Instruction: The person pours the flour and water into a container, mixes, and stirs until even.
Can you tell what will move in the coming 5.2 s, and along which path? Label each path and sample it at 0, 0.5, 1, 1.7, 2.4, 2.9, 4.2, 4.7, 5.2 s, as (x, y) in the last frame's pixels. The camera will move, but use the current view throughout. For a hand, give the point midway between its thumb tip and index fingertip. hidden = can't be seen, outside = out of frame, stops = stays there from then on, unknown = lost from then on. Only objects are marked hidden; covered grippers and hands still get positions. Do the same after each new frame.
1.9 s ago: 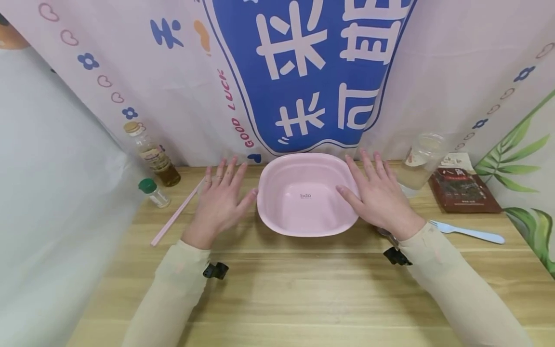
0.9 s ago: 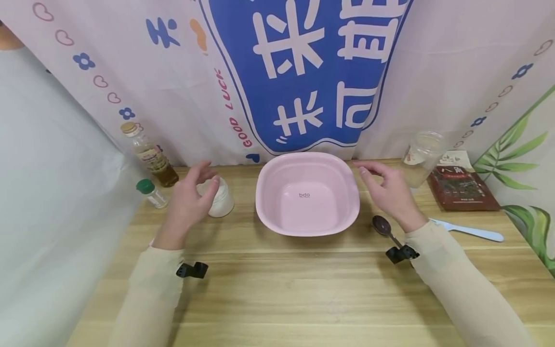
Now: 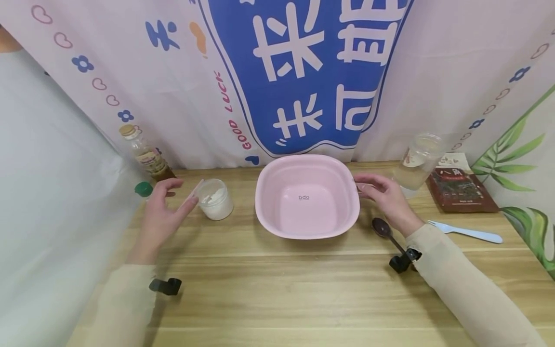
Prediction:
small clear jar of flour: (215, 200) (215, 200) (215, 200) (215, 198) (216, 199) (224, 193) (267, 183) (274, 184) (283, 187)
left hand: (183, 189) (189, 194) (199, 197) (205, 193) (208, 192) (217, 186) (266, 182) (275, 185) (284, 187)

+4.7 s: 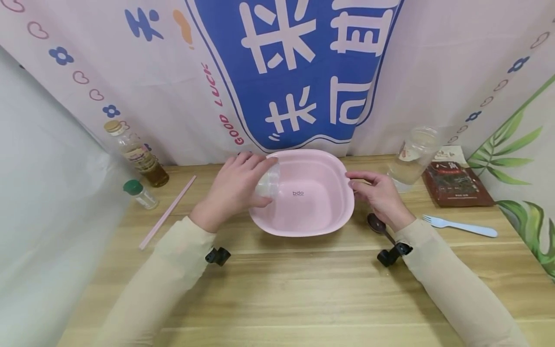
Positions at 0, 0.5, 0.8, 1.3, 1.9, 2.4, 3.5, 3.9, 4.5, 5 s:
small clear jar of flour: (265, 181) (275, 185) (278, 187) (284, 189) (284, 191) (286, 191) (286, 190) (286, 189) (287, 189) (284, 185)
left hand: (268, 182) (277, 184) (280, 186) (285, 187) (284, 186) (286, 188) (286, 188) (287, 188) (288, 188) (283, 184)

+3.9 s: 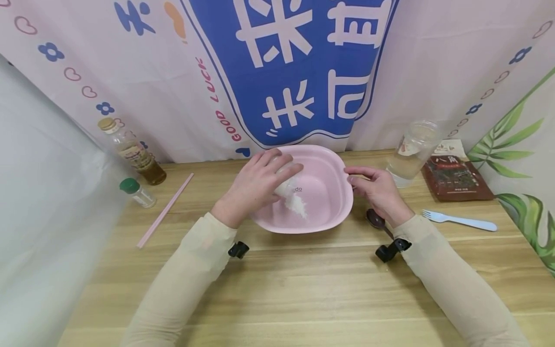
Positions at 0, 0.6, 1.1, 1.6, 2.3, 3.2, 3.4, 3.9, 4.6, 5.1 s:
small clear jar of flour: (284, 186) (285, 186) (281, 182) (273, 175) (255, 170) (222, 172) (214, 175) (202, 184) (201, 189) (202, 191)
left hand: (285, 185) (286, 185) (281, 181) (268, 174) (248, 166) (209, 167) (201, 170) (192, 179) (191, 185) (193, 187)

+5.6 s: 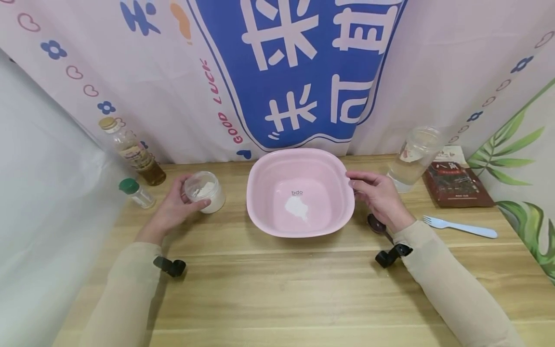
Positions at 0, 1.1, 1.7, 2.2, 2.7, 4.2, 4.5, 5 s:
left hand: (195, 187) (177, 171) (203, 176) (234, 191) (241, 187) stops
right hand: (339, 177) (339, 177) (339, 178) (338, 178) (338, 178) (368, 181) (386, 180) (418, 174)

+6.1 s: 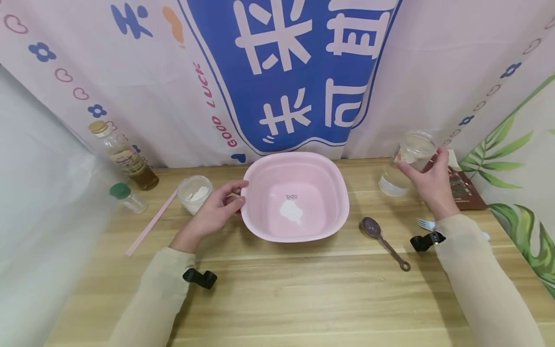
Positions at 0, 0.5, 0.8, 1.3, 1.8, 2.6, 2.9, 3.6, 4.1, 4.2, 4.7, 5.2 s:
tall clear water bottle: (408, 164) (408, 163) (408, 164) (406, 167) (396, 175) (378, 179) (372, 179) (360, 182) (358, 184) stops
right hand: (407, 150) (403, 147) (402, 145) (399, 148) (386, 158) (365, 162) (358, 166) (342, 172) (338, 174) (338, 174) (336, 177) (334, 177)

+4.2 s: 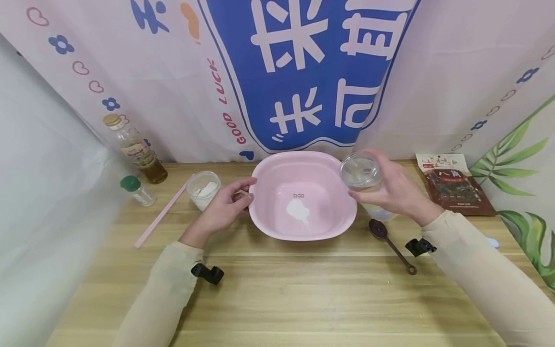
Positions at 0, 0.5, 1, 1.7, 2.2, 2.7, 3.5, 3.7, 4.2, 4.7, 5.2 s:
right hand: (347, 175) (345, 177) (343, 177) (342, 179) (342, 180) (341, 180) stops

